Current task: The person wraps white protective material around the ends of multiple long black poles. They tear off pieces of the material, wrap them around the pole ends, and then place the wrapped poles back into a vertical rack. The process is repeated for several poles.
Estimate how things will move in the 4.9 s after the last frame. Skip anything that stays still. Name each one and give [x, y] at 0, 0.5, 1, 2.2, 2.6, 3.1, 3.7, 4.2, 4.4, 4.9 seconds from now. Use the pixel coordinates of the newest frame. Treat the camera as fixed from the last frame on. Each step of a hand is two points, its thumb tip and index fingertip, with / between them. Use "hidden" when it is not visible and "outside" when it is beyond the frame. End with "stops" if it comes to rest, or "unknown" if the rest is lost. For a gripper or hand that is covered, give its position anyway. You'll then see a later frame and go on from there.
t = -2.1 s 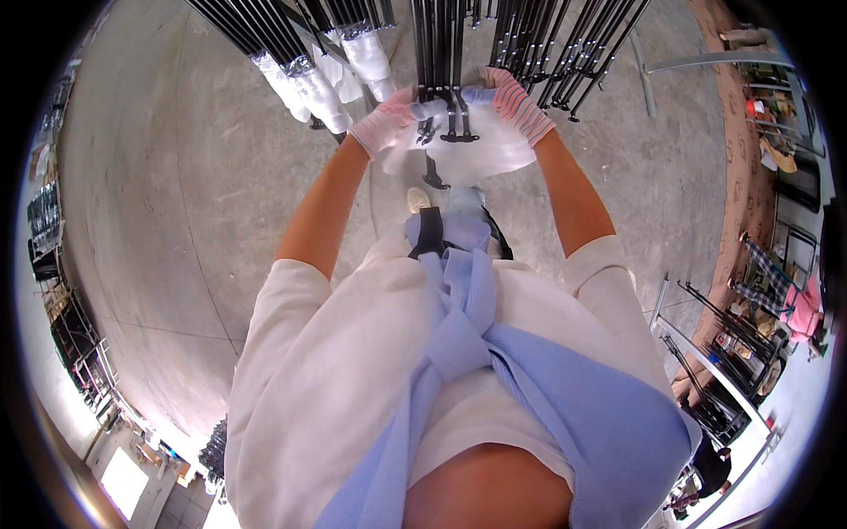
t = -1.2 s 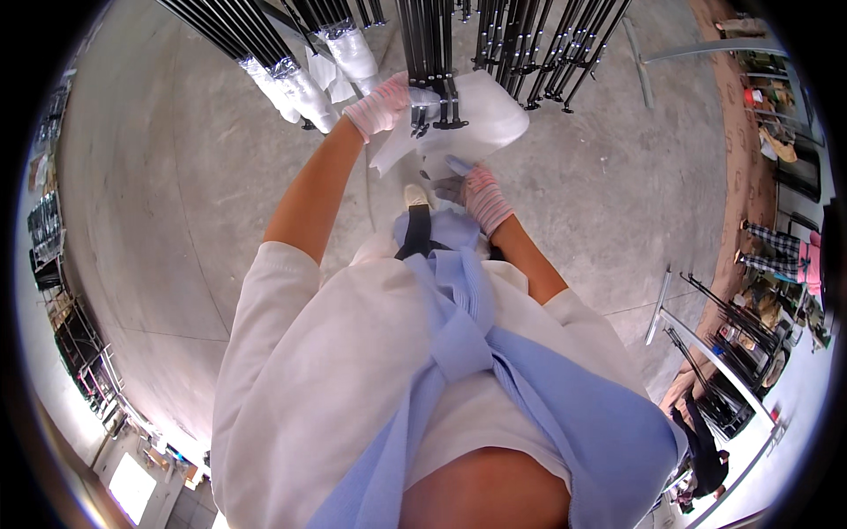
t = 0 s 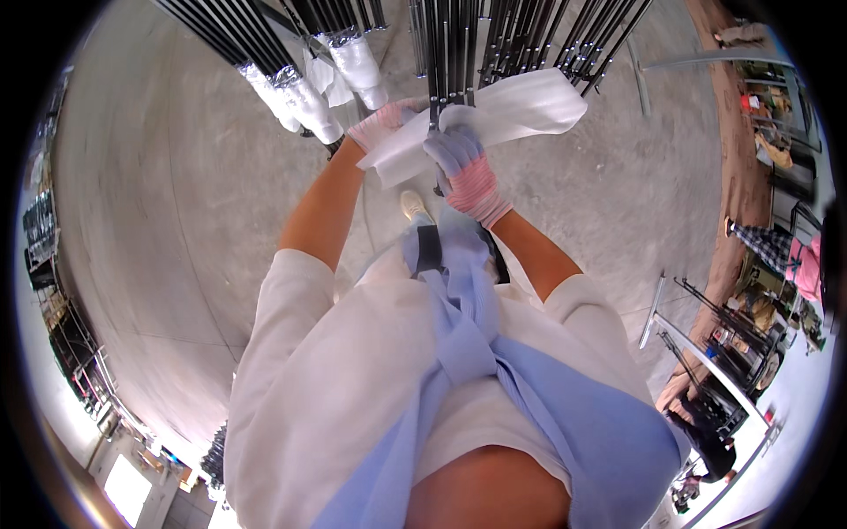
white foam wrapping sheet: [479, 119] [494, 117] [487, 121] [445, 129] [421, 138] [424, 145] [413, 150] [435, 149] [463, 132] [440, 132]
bundle of long black poles: [450, 53] [456, 37] [452, 38] [420, 20] [413, 21] [422, 25] [425, 27] stops
left hand: [425, 112]/[451, 107] [468, 154]/[478, 127] [459, 121]/[469, 119] [429, 121]/[436, 111] [422, 117]/[396, 101] [400, 114]/[368, 63] [402, 135]/[387, 136] [455, 103]/[453, 105] [454, 112]/[459, 102] [430, 113]/[435, 103]
right hand: [446, 164]/[431, 146] [463, 152]/[463, 124] [489, 126]/[480, 110] [466, 119]/[451, 121] [443, 118]/[430, 110] [442, 124]/[435, 127] [439, 123]/[431, 122] [432, 161]/[424, 135] [451, 139]/[441, 122] [465, 112]/[448, 113]

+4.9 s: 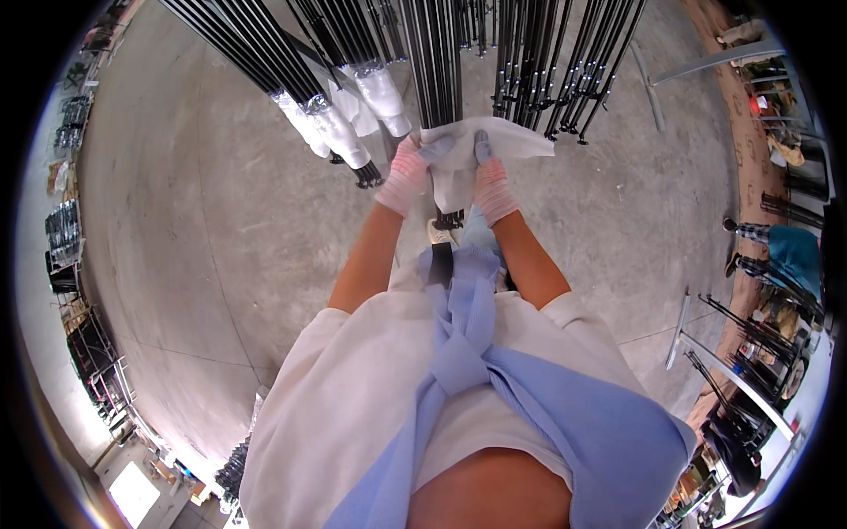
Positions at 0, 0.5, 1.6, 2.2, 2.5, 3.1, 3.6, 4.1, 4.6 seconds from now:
white foam wrapping sheet: [458, 156] [455, 156] [427, 175] [434, 179] [435, 177] [445, 172] [454, 185] [463, 181] [461, 170]
bundle of long black poles: [434, 63] [433, 69] [417, 69] [420, 69] [422, 67] [443, 54] [504, 53] [528, 85] [516, 93]
left hand: [446, 138]/[451, 129] [433, 142]/[442, 132] [407, 146]/[412, 105] [416, 160]/[417, 139] [412, 159]/[406, 140] [418, 185]/[423, 168] [439, 207]/[435, 192] [446, 209]/[443, 184] [456, 219]/[456, 191]
right hand: [480, 137]/[465, 139] [482, 131]/[474, 129] [410, 159]/[399, 156] [401, 165]/[393, 164] [454, 138]/[454, 135] [444, 143]/[441, 129] [467, 162]/[468, 128] [483, 147]/[466, 119] [473, 143]/[463, 123]

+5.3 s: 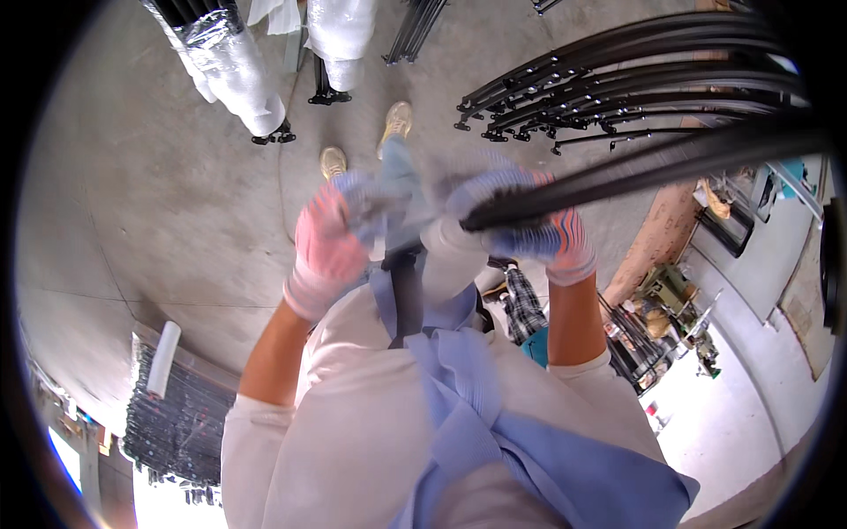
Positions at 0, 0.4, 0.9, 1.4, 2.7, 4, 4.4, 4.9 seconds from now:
white foam wrapping sheet: [447, 245] [434, 195] [403, 174] [410, 210] [324, 228] [310, 207] [319, 208] [417, 161]
bundle of long black poles: [635, 169] [489, 68] [444, 16] outside [492, 53] [448, 46] [436, 29] outside
left hand: [389, 214]/[400, 192] [442, 69]/[434, 62] [409, 100]/[422, 70] [413, 108]/[433, 101] [329, 161]/[351, 122] [314, 140]/[348, 80] [377, 180]/[358, 115] [387, 154]/[398, 111]
right hand: [486, 244]/[467, 198] [489, 172]/[465, 151] [446, 139]/[435, 120] [467, 239]/[481, 202] [435, 178]/[427, 150] [416, 197]/[436, 175] [421, 199]/[429, 178] [433, 188]/[444, 158]

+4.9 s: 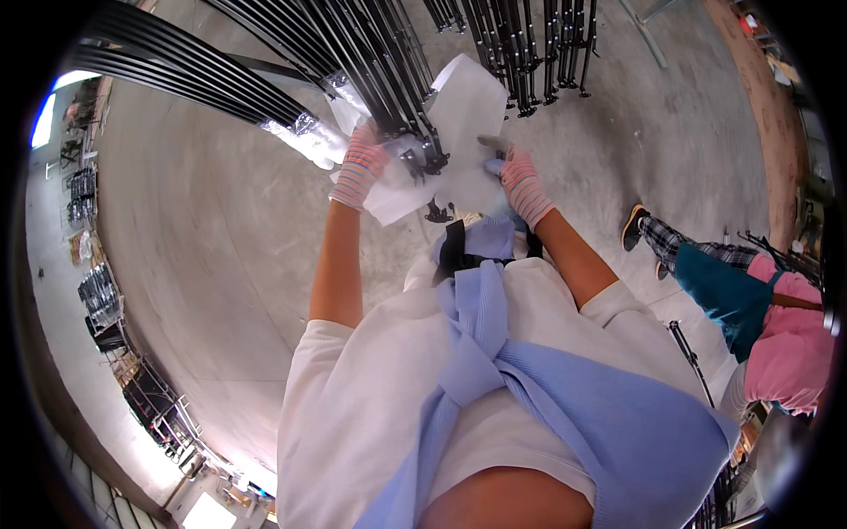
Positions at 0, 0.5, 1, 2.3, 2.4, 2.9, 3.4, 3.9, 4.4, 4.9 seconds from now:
white foam wrapping sheet: [447, 143] [446, 146] [452, 148] [448, 149] [447, 147] [455, 133] [457, 142] [464, 139] [451, 146] [408, 194]
bundle of long black poles: [371, 69] [378, 72] [374, 74] [398, 58] [398, 57] [393, 57] [385, 63] [376, 72] [375, 76] [388, 86]
left hand: [410, 139]/[406, 119] [420, 138]/[413, 113] [413, 140]/[408, 114] [432, 125]/[443, 104] [431, 125]/[445, 101] [422, 127]/[443, 96] [417, 128]/[429, 104] [407, 137]/[428, 116] [421, 130]/[425, 118] [389, 149]/[376, 125]
right hand: [483, 161]/[479, 139] [468, 137]/[467, 112] [492, 152]/[487, 132] [462, 118]/[469, 88] [470, 112]/[469, 85] [470, 105]/[461, 93] [490, 97]/[474, 101] [506, 133]/[505, 119] [450, 145]/[458, 107] [419, 166]/[409, 147]

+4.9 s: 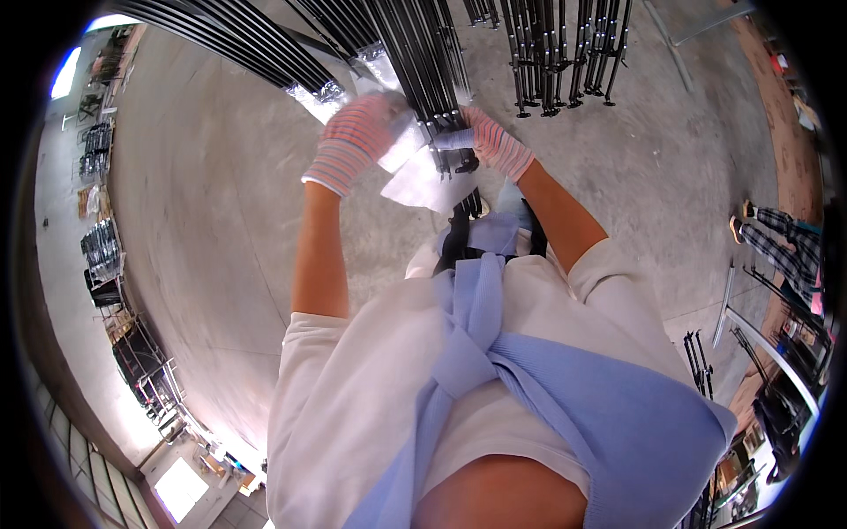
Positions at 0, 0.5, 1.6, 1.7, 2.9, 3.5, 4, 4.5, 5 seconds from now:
white foam wrapping sheet: [423, 172] [401, 175] [515, 123] [520, 121] [498, 102] [485, 100] [472, 108] stops
bundle of long black poles: [417, 63] [420, 79] [447, 48] [448, 45] [444, 32] [426, 26] [416, 23] [423, 22] [416, 22]
left hand: [410, 125]/[399, 100] [392, 139]/[386, 96] [497, 86]/[509, 97] [497, 87]/[512, 96] [480, 117]/[498, 114] [464, 111]/[480, 104] [443, 112]/[463, 108] [449, 120]/[465, 110] [467, 144]/[477, 123]
right hand: [438, 145]/[430, 126] [438, 149]/[429, 134] [552, 119]/[500, 99] [544, 128]/[503, 105] [492, 229]/[508, 189] [520, 190]/[528, 176] [504, 200]/[486, 197] [504, 179]/[491, 176] [507, 159]/[495, 149]

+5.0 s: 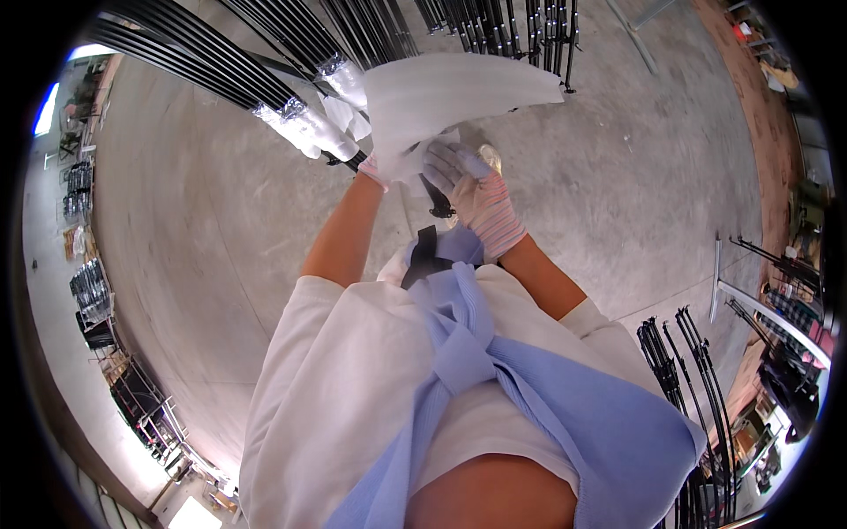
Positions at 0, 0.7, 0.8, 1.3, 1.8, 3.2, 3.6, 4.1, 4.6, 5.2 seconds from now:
white foam wrapping sheet: [426, 112] [436, 115] [437, 88] [431, 100] [423, 99] [363, 142] [399, 139] [408, 128] [407, 133] [396, 145]
bundle of long black poles: [371, 32] [381, 36] [377, 34] [376, 42] [367, 38] [333, 25] [337, 9] outside [357, 2] outside
left hand: [429, 144]/[437, 123] [407, 121]/[425, 116] [411, 113]/[429, 108] [405, 130]/[418, 119] [420, 127]/[420, 109] [348, 140]/[339, 132] [387, 159]/[366, 135] [403, 160]/[363, 128] [386, 114]/[381, 102] [374, 136]/[371, 114]
right hand: [467, 151]/[455, 144] [386, 172]/[418, 146] [398, 157]/[424, 148] [438, 128]/[448, 123] [449, 115]/[459, 109] [371, 117]/[355, 121] [407, 125]/[392, 117] [424, 138]/[411, 118] [416, 96]/[408, 101] [406, 131]/[391, 127]

